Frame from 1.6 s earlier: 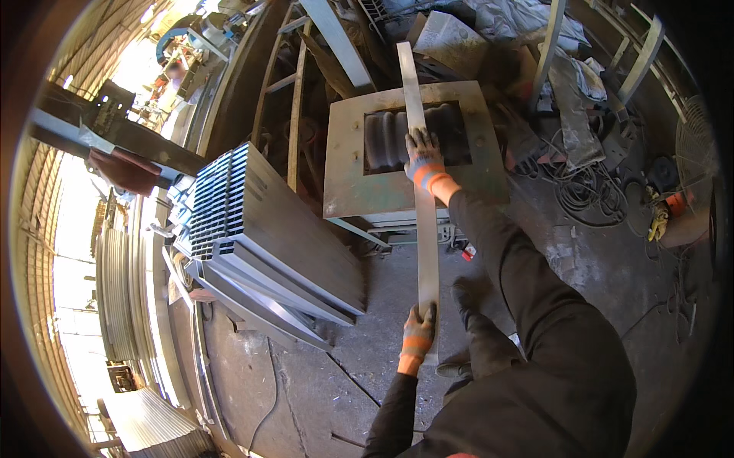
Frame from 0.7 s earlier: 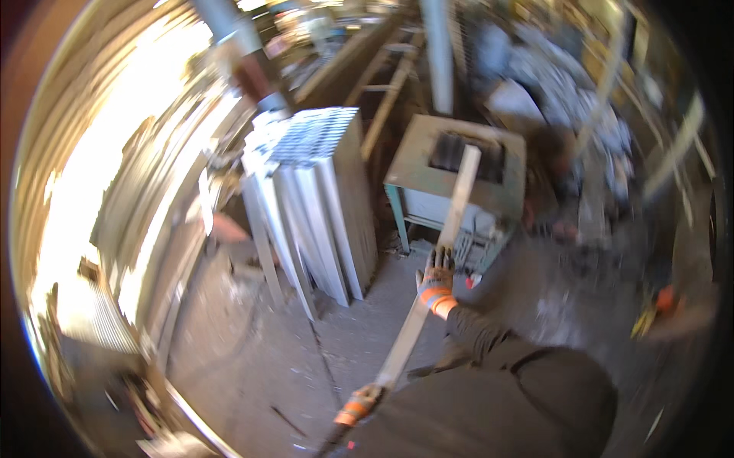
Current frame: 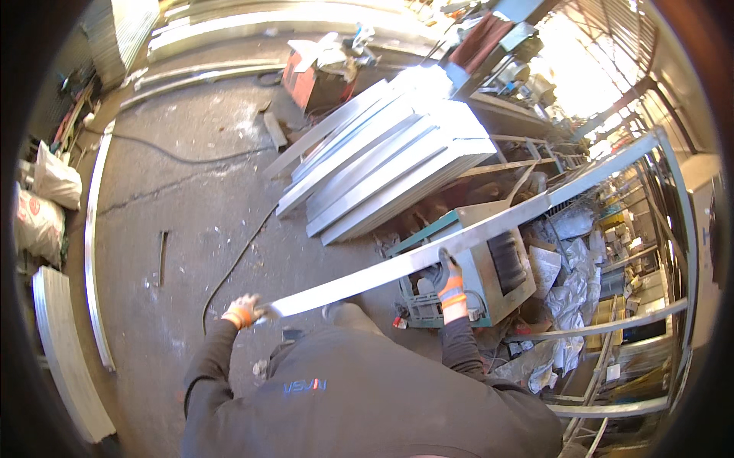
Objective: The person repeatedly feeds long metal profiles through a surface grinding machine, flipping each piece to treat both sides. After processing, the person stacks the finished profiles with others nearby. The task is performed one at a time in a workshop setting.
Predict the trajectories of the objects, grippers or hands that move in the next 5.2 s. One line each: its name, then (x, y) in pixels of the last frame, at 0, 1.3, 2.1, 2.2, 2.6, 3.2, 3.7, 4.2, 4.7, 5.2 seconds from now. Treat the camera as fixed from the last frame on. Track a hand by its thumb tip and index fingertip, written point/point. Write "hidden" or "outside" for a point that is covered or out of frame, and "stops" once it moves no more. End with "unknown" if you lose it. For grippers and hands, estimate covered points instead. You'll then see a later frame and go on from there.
long rectangular metal tube: (411, 262) (366, 173) stops
long rectangular metal tube: (350, 171) (350, 171) (357, 137) (329, 159) (304, 226) (420, 242) (482, 299) (469, 287) (504, 269) (480, 281)
left hand: (265, 312)/(257, 298) (296, 259)/(288, 260) (311, 207)/(291, 188) (310, 193)/(294, 171) (320, 224)/(310, 206) (508, 253)/(510, 218) (321, 298)/(323, 273) (357, 309)/(356, 298) (454, 288)/(444, 291) (411, 305)/(400, 306)
right hand: (443, 250)/(435, 247) (358, 189)/(369, 193) (354, 143)/(356, 130) (325, 173)/(332, 166) (341, 249)/(362, 221) (363, 274)/(379, 250) (500, 297)/(497, 296) (485, 273)/(494, 280) (519, 253)/(524, 254) (498, 265)/(505, 264)

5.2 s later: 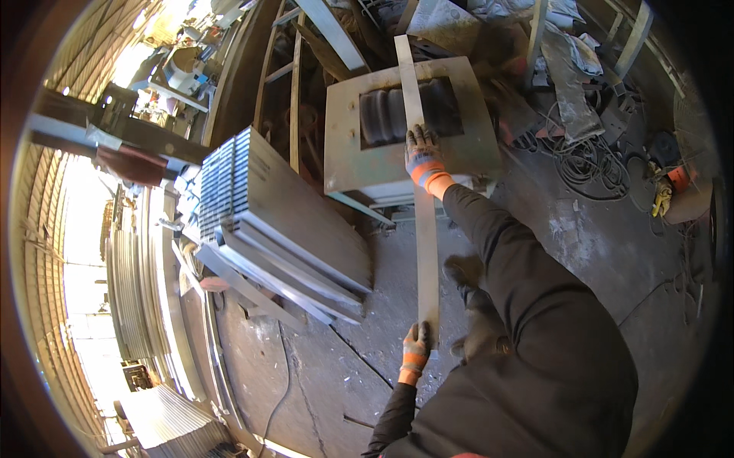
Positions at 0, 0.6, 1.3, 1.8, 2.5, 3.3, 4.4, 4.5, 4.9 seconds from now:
long rectangular metal tube: (424, 195) (428, 300) (416, 152) (421, 243) (419, 242) (422, 203) (415, 179) (417, 167) (420, 177)
left hand: (425, 323)/(425, 323) (423, 422)/(429, 421) (414, 253)/(424, 260) (414, 375)/(420, 373) (410, 364)/(431, 368) (418, 319)/(443, 324) (441, 324)/(417, 309) (446, 293)/(436, 279) (419, 300)/(428, 294)
right hand: (408, 148)/(410, 130) (416, 286)/(415, 260) (400, 106)/(397, 90) (408, 222)/(407, 201) (405, 202)/(405, 176) (403, 160)/(400, 142) (407, 160)/(415, 131) (408, 134)/(406, 111) (409, 145)/(408, 127)

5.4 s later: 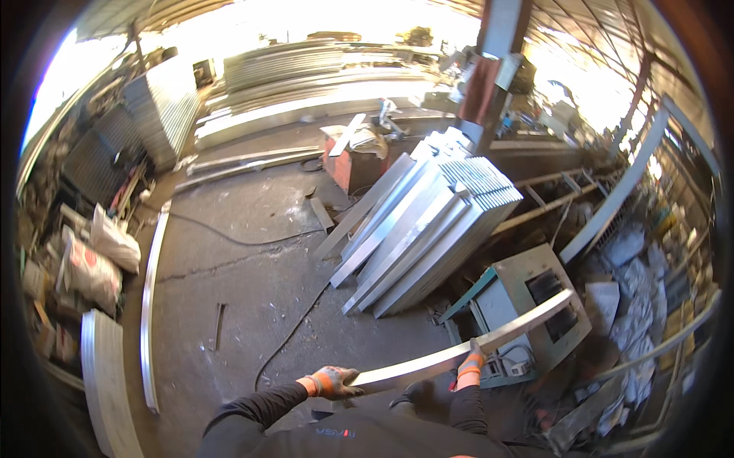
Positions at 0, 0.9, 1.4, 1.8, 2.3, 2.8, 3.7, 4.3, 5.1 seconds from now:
long rectangular metal tube: (468, 352) (344, 313) (489, 338) (537, 316) (521, 324) (467, 345) (533, 322) (492, 343) (522, 327)
left hand: (361, 392)/(356, 376) (298, 346)/(304, 307) (351, 379)/(348, 360) (473, 351)/(469, 335) (451, 364)/(449, 343) (341, 386)/(341, 359) (466, 368)/(457, 348) (376, 387)/(377, 364) (466, 349)/(455, 352)
right hand: (475, 338)/(482, 346) (412, 366)/(413, 340) (494, 346)/(488, 330) (543, 301)/(554, 298) (533, 308)/(543, 304) (465, 333)/(481, 326) (535, 309)/(541, 304) (476, 337)/(497, 326) (535, 307)/(541, 300)

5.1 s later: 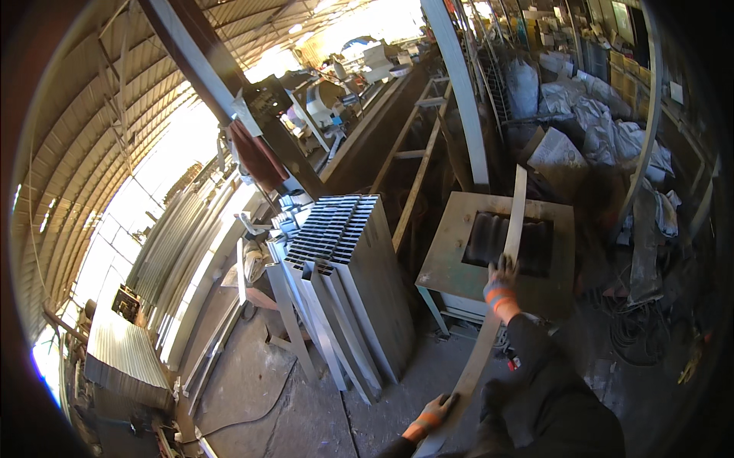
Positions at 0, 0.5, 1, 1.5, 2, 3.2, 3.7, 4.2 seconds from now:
long rectangular metal tube: (334, 340) (334, 340) (334, 340) (334, 340) (334, 340) (308, 368) (229, 416) (208, 414)
long rectangular metal tube: (495, 315) (465, 376) (508, 321) (453, 400) (315, 422) (262, 435) (204, 445) (143, 405)
left hand: (454, 397)/(453, 398) outside (452, 412)/(455, 408) outside outside/(279, 455) (273, 435)/(266, 429) (213, 439)/(209, 429) (163, 399)/(158, 394)
right hand: (492, 279)/(493, 263) (440, 390)/(449, 365) (503, 290)/(509, 264) (465, 366)/(459, 364) outside/(342, 457) (253, 359)/(243, 350) (169, 425)/(149, 403) (169, 384)/(172, 376)

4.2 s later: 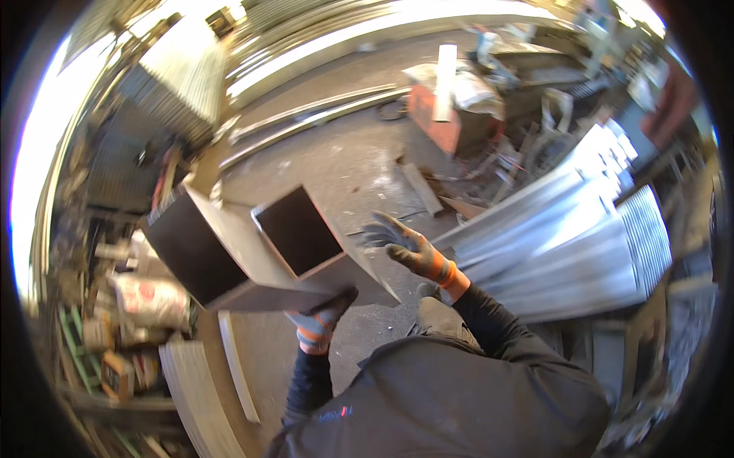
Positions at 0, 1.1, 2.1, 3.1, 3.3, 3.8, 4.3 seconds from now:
long rectangular metal tube: (335, 263) (343, 153) (356, 72) (406, 30) (421, 25) (466, 22) (513, 20)
long rectangular metal tube: (258, 275) (290, 135) (323, 38) (387, 0) outside outside outside
left hand: (353, 290)/(335, 266) (269, 136)/(280, 135) (292, 59)/(291, 60) (356, 13)/(353, 15) outside (412, 0)/(410, 3) outside
right hand: (388, 254)/(377, 217) (335, 119)/(329, 130) (335, 39)/(331, 40) (389, 2)/(387, 4) outside outside outside

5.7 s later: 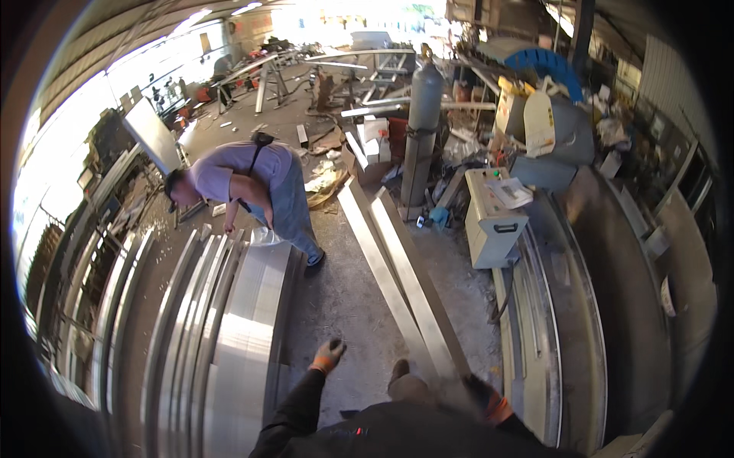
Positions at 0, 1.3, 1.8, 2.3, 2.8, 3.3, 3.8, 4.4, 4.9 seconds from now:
long rectangular metal tube: (427, 300) (359, 96) (312, 88) (285, 83) (259, 77) (250, 60) (248, 48) (241, 62) (242, 65)
long rectangular metal tube: (390, 286) (349, 96) (303, 90) (278, 84) (255, 79) (245, 62) (243, 50) (238, 62) (241, 63)
left hand: (346, 344)/(340, 341) (350, 99)/(355, 102) (311, 90)/(315, 90) (284, 85)/(285, 86) (261, 80)/(264, 81) (251, 65)/(252, 64) (244, 64)/(239, 62) (232, 69)/(229, 68) (234, 68)/(234, 66)
right hand: (473, 374)/(460, 370) (379, 111)/(373, 109) (328, 93)/(327, 97) (293, 81)/(293, 85) (265, 75)/(268, 78) (254, 66)/(256, 64) (242, 59)/(246, 56) (241, 73)/(243, 73) (247, 83)/(248, 85)

